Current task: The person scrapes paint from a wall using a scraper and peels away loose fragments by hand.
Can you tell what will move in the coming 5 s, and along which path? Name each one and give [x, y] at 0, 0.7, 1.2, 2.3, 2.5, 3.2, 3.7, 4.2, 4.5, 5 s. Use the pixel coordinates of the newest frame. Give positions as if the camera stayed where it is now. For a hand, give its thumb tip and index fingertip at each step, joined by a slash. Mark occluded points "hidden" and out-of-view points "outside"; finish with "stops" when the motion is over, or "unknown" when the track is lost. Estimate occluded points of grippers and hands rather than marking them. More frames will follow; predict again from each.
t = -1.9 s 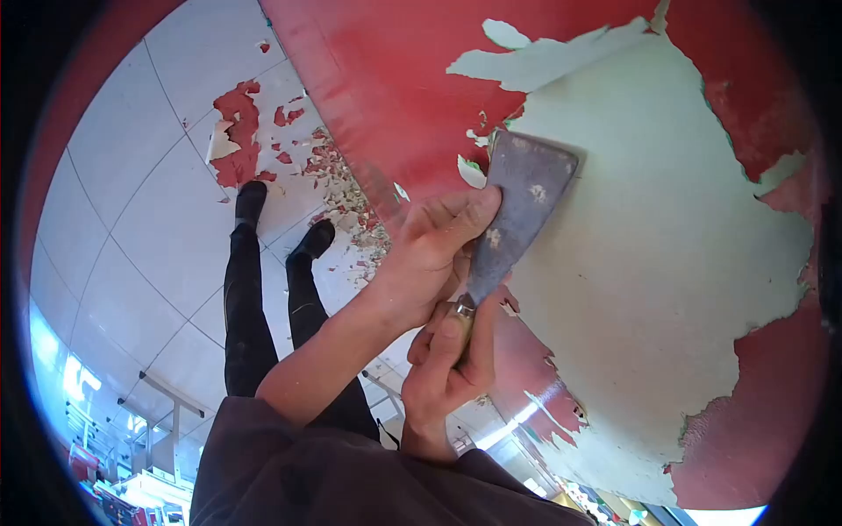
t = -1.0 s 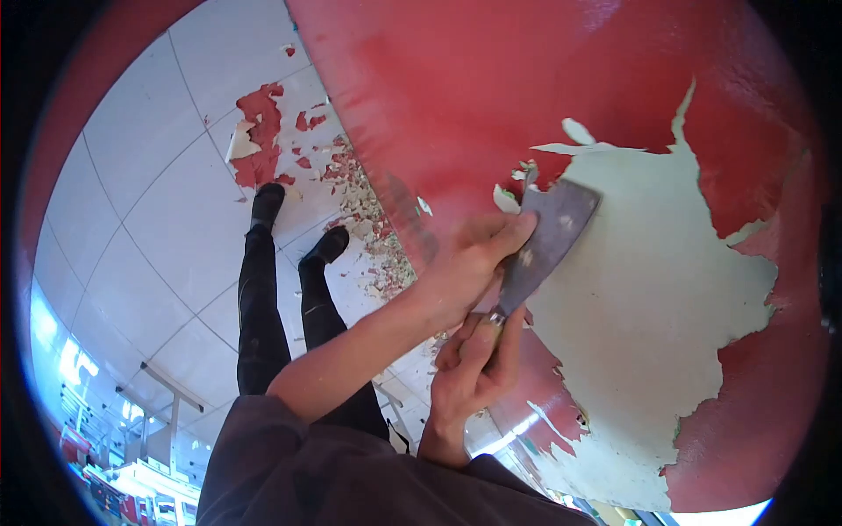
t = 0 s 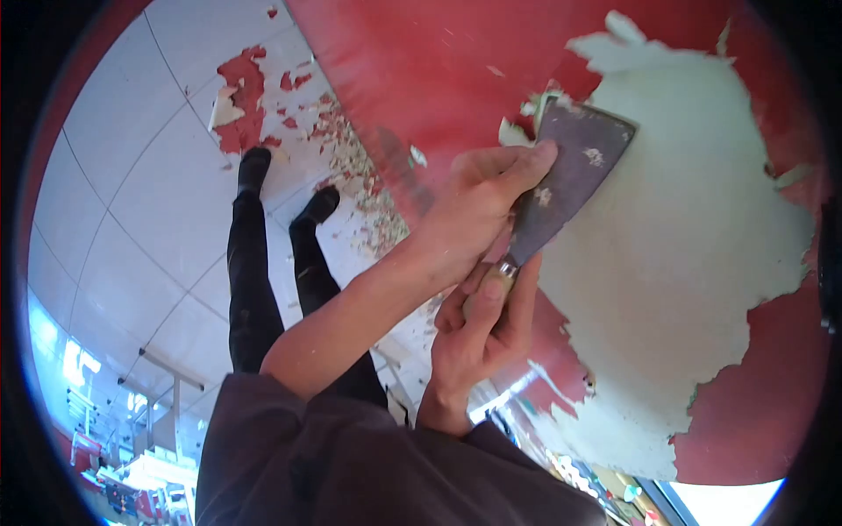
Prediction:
metal paint scraper with wooden handle: [546, 210] [565, 191] [590, 216] [600, 215] [621, 205] [646, 212] [669, 196] [683, 205] [677, 210] [719, 197]
left hand: [542, 153]/[551, 186] [562, 108]/[578, 153] [577, 134]/[582, 187] [577, 137]/[588, 175] [588, 128]/[601, 173] [613, 138]/[616, 179] [625, 113]/[624, 153] [643, 128]/[652, 137] [647, 130]/[655, 152] [646, 103]/[670, 132]
right hand: [496, 282]/[531, 239] [520, 263]/[555, 225] [542, 297]/[585, 268] [568, 280]/[604, 241] [608, 260]/[629, 216] [645, 270]/[657, 216] [681, 243]/[678, 191] [670, 262]/[691, 185] [679, 281]/[695, 215] [733, 240]/[739, 191]

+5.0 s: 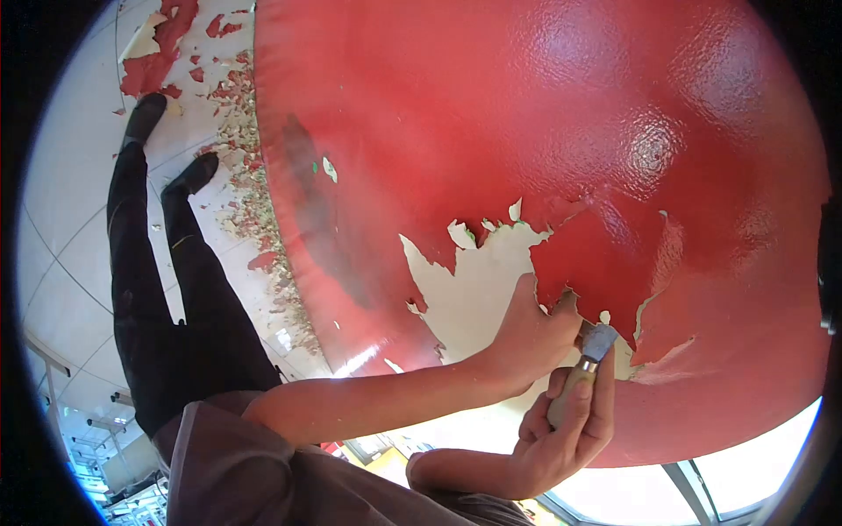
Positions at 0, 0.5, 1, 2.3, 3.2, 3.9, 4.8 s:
metal paint scraper with wooden handle: [593, 350] [569, 350] [564, 334] [613, 344] [590, 328] [594, 313] [513, 323]
left hand: [578, 281]/[581, 296] [575, 291]/[571, 315] [553, 271]/[546, 278] [619, 304]/[599, 352] [570, 299]/[580, 322] [592, 276]/[587, 308] [515, 292]/[526, 307]
right hand: [593, 380]/[605, 344] [565, 382]/[579, 342] [564, 364]/[568, 320] [615, 373]/[612, 342] [594, 355]/[601, 317] [590, 345]/[595, 308] [481, 385]/[491, 333]

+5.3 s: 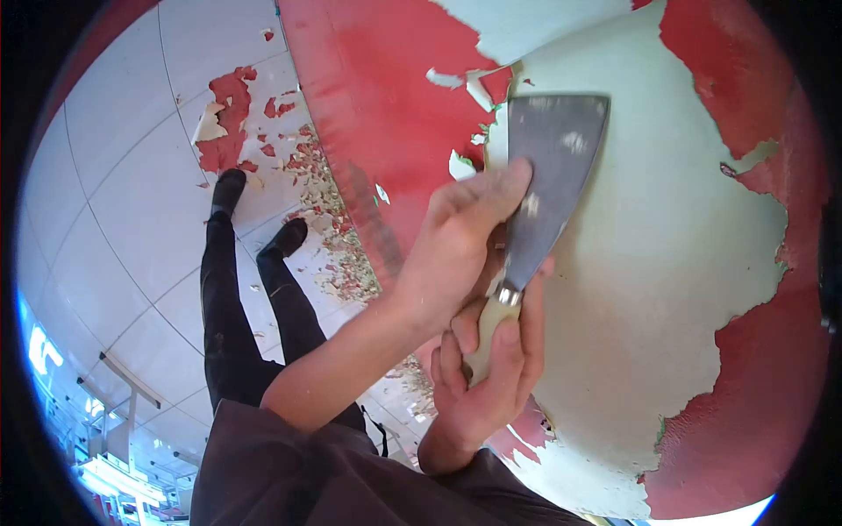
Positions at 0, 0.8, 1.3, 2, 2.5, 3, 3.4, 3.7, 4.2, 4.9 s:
metal paint scraper with wooden handle: [538, 220] [537, 172] [536, 173] [505, 136] [532, 181] [531, 206] [526, 217] [529, 255] [511, 231] [519, 226]
left hand: [518, 159]/[543, 204] [512, 98]/[541, 151] [522, 94]/[543, 149] [499, 48]/[523, 94] [507, 105]/[535, 164] [506, 147]/[536, 199] [503, 150]/[541, 199] [512, 189]/[540, 239] [487, 163]/[516, 204] [492, 173]/[525, 205]
right hand: [516, 323]/[519, 252] [507, 291]/[512, 223] [504, 281]/[514, 217] [472, 235]/[487, 177] [484, 304]/[500, 234] [506, 309]/[521, 246] [508, 315]/[531, 262] [501, 347]/[530, 291] [484, 322]/[517, 282] [485, 314]/[518, 276]

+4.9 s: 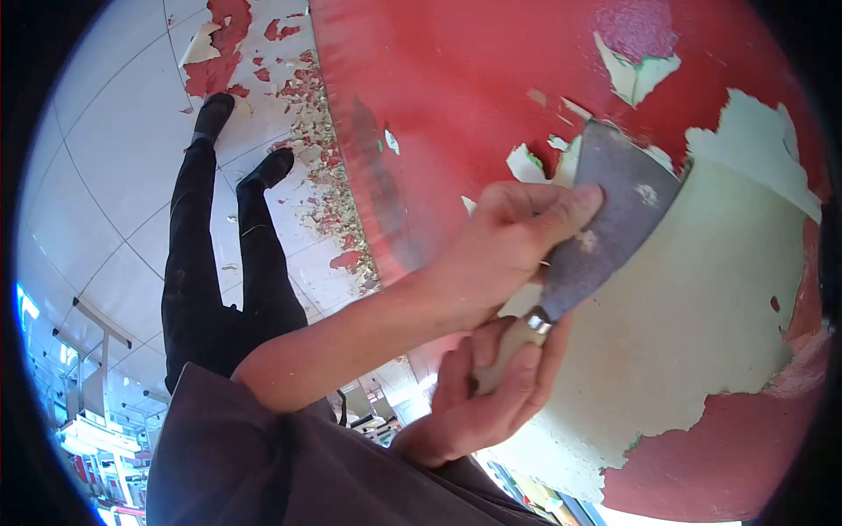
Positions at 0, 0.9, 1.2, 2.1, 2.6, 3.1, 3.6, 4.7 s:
metal paint scraper with wooden handle: [585, 259] [569, 260] [556, 259] [558, 256] [502, 263] [456, 272] [492, 310] [507, 310]
left hand: [577, 198]/[594, 236] [569, 197]/[581, 247] [566, 203]/[571, 250] [579, 191]/[568, 235] [522, 192]/[525, 222] [416, 165]/[412, 159] [503, 269]/[516, 227] [463, 280]/[452, 273]
right hand: [539, 347]/[560, 295] [524, 354]/[542, 303] [514, 354]/[535, 296] [507, 337]/[530, 281] [456, 330]/[477, 279] [428, 337]/[439, 300] [474, 366]/[461, 322] [480, 364]/[485, 321]

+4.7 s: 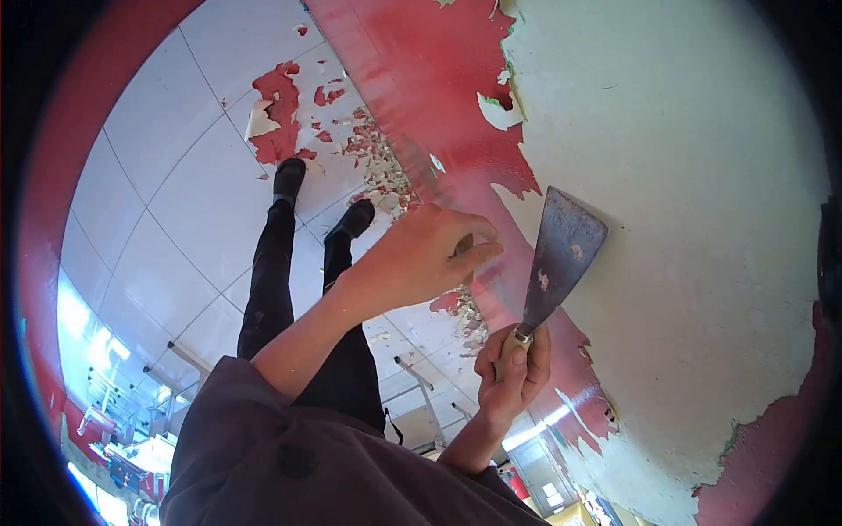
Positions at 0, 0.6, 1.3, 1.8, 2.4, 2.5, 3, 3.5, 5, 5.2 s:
metal paint scraper with wooden handle: [549, 285] [547, 288] [536, 277] [543, 262] [534, 240] [522, 239] [536, 238] [520, 248] [541, 182] [533, 187]
left hand: [489, 256]/[483, 254] [536, 225]/[553, 242] [524, 206]/[543, 228] [522, 213]/[545, 226] [513, 179]/[547, 203] [510, 184]/[532, 220] [519, 181]/[544, 217] [516, 186]/[536, 225] [510, 145]/[540, 171] [505, 157]/[531, 181]
right hand: [521, 350]/[529, 304] [519, 341]/[523, 307] [511, 337]/[525, 302] [521, 331]/[533, 296] [513, 310]/[528, 269] [501, 308]/[518, 267] [516, 307]/[532, 267] [494, 320]/[514, 280] [527, 257]/[555, 215] [506, 261]/[540, 218]

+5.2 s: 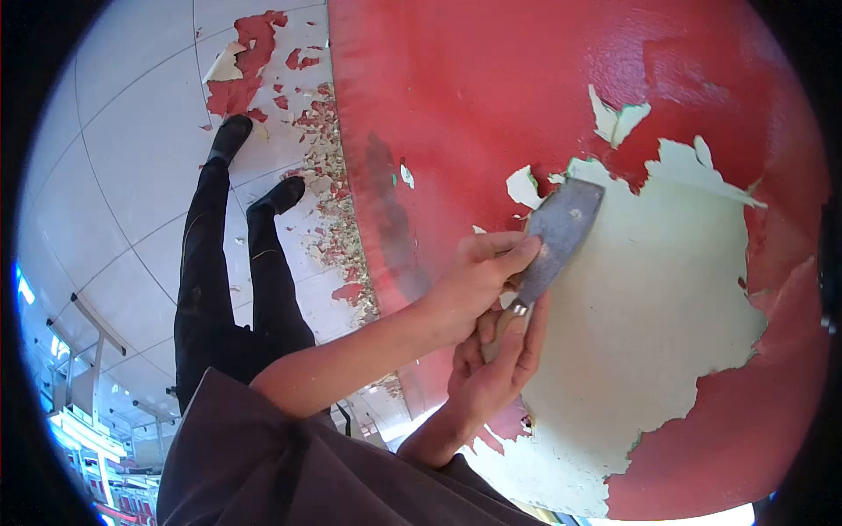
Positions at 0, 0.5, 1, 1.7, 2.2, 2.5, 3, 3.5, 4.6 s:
metal paint scraper with wooden handle: [543, 266] [531, 277] [541, 255] [539, 269] [550, 272] [555, 267] [554, 261] [548, 259] [530, 295]
left hand: [534, 240]/[541, 259] [525, 248]/[526, 279] [536, 218]/[539, 248] [525, 236]/[528, 264] [541, 237]/[541, 271] [553, 222]/[558, 253] [557, 211]/[554, 250] [554, 210]/[551, 252] [523, 253]/[531, 291]
right hand: [516, 316]/[534, 283] [506, 326]/[522, 290] [515, 312]/[526, 275] [503, 322]/[520, 285] [512, 331]/[531, 291] [524, 331]/[540, 294] [525, 327]/[543, 285] [520, 324]/[538, 287] [506, 346]/[516, 314]

